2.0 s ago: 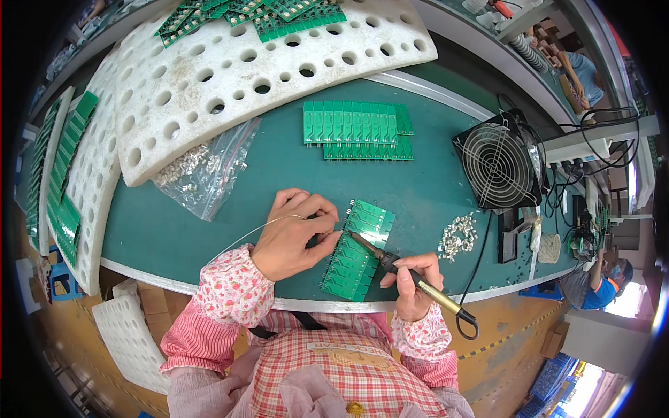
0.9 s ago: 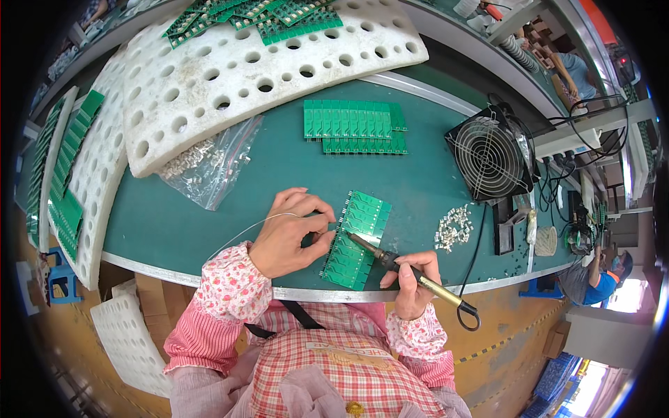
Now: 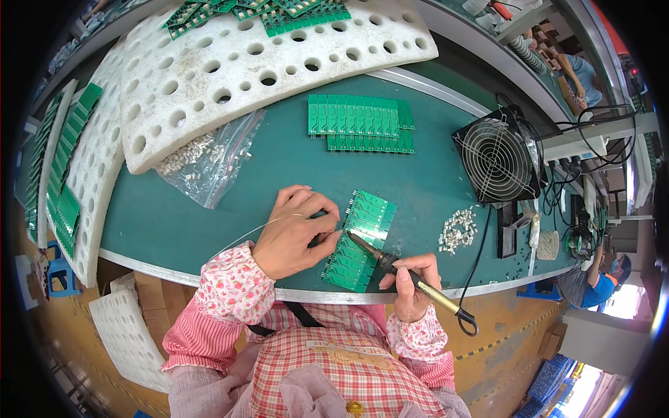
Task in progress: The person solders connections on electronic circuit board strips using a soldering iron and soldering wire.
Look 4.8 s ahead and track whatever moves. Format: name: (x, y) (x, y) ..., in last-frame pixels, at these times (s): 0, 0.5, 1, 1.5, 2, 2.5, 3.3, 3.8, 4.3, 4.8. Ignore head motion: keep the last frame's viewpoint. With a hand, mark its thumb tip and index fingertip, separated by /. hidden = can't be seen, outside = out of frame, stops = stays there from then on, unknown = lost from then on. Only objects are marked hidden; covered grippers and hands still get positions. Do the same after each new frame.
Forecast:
soldering iron with gold handle: (408, 273) (409, 272) (408, 272) (416, 275) (397, 272) (431, 268) (414, 259) stops
thin solder wire: (272, 220) (273, 220) (273, 221) (272, 246) (303, 274) (270, 227) (255, 211) stops
green circuit board strip: (359, 241) (359, 241) (359, 241) (358, 242) (368, 221) stops
left hand: (334, 237)/(322, 237) (334, 236)/(319, 239) (335, 235)/(322, 237) (337, 278)/(318, 254) (352, 279)/(347, 271) (329, 253)/(314, 251) (322, 234)/(305, 235) (321, 233)/(306, 234) (324, 233)/(308, 234) (324, 227)/(309, 229)
right hand: (398, 267)/(400, 263) (400, 267)/(401, 261) (399, 266)/(400, 261) (410, 268)/(410, 262) (382, 278)/(386, 264) (410, 266)/(417, 255) (410, 250)/(409, 249) (405, 253)/(407, 250) stops

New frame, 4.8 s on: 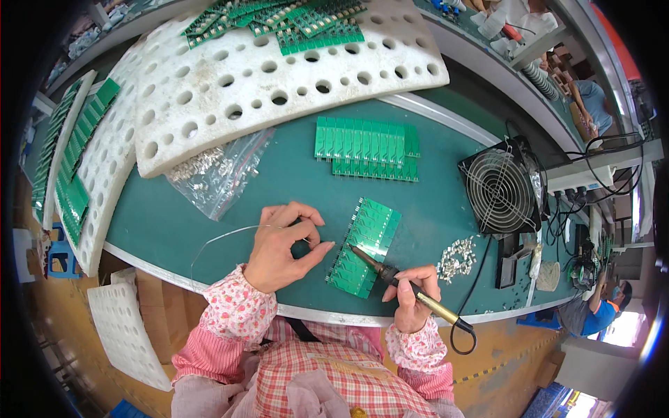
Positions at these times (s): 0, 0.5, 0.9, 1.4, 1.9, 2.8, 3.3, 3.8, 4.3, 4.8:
soldering iron with gold handle: (409, 286) (413, 285) (415, 286) (407, 292) (406, 292) (405, 292) (404, 294) (410, 304) (401, 303) (401, 305)
left hand: (323, 249)/(309, 249) (325, 245)/(310, 245) (317, 249)/(304, 249) (320, 257)/(306, 258) (322, 255)/(308, 256) (326, 255)/(312, 255) (327, 257)/(313, 256) (321, 259)/(307, 260) (322, 264)/(309, 265) (326, 263)/(309, 265)
right hand: (401, 281)/(403, 275) (406, 276)/(407, 273) (409, 277)/(409, 276) (399, 284)/(400, 282) (398, 284)/(400, 282) (398, 284)/(401, 281) (396, 286)/(399, 283) (408, 298)/(408, 295) (398, 299)/(398, 296) (402, 298)/(400, 295)

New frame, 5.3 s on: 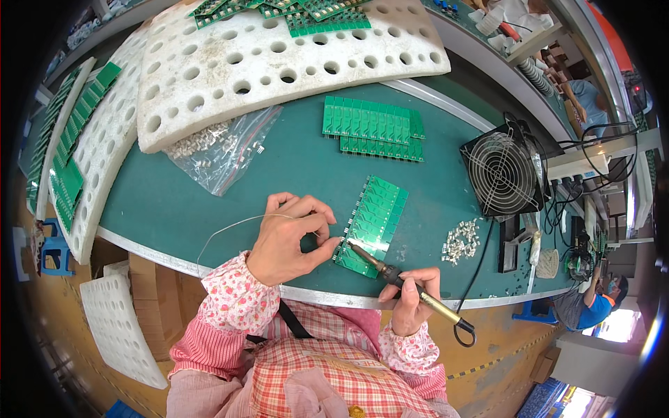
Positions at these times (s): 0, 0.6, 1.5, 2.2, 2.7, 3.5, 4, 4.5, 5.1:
soldering iron with gold handle: (409, 284) (406, 286) (406, 285) (407, 291) (404, 294) (404, 292) (401, 296) (410, 288) (395, 260)
thin solder wire: (260, 216) (261, 217) (263, 220) (262, 218) (263, 221) (264, 220) (265, 224) (265, 225) (271, 254)
green circuit board strip: (370, 227) (370, 227) (370, 227) (370, 227) (370, 227) (370, 227) (370, 227) (370, 227) (367, 213)
left hand: (330, 243)/(316, 244) (330, 241)/(317, 241) (333, 242)/(321, 242) (325, 250)/(309, 251) (331, 250)/(311, 252) (334, 247)/(314, 250) (331, 251)/(315, 252) (333, 246)/(321, 245) (346, 258)/(343, 253)
right hand: (407, 279)/(405, 276) (402, 282)/(403, 279) (401, 281)/(402, 276) (405, 287)/(406, 283) (400, 288)/(401, 285) (402, 289)/(404, 284) (395, 288)/(396, 285) (389, 285)/(403, 273) (374, 269)/(382, 248)

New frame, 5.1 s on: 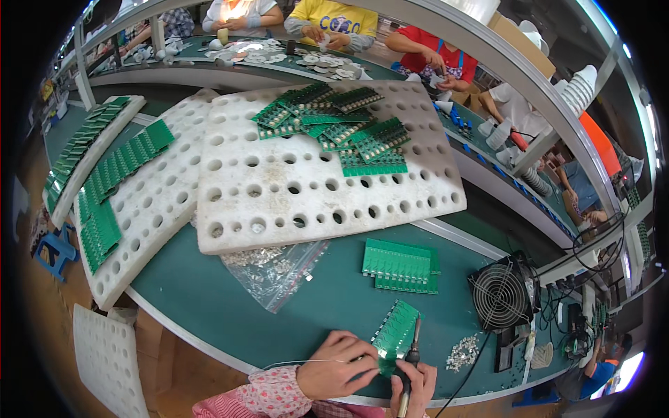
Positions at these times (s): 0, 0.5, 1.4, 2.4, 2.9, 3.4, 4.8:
soldering iron with gold handle: (410, 371) (390, 388) (466, 400) (407, 396) (407, 398) (410, 397) (432, 350)
thin solder wire: (308, 362) (306, 372) (293, 347) (293, 350) (295, 351) (295, 351) (300, 348)
left hand: (371, 370)/(371, 366) (355, 392)/(345, 389) (341, 361)/(333, 364) (343, 366)/(334, 369) (345, 364)/(336, 368) (346, 363)/(336, 368) (344, 360)/(336, 361)
right hand: (390, 377)/(401, 362) (380, 396)/(379, 389) (464, 390)/(467, 385) (402, 390)/(405, 389) (399, 393)/(403, 390) (406, 394)/(409, 390) (412, 350)/(434, 330)

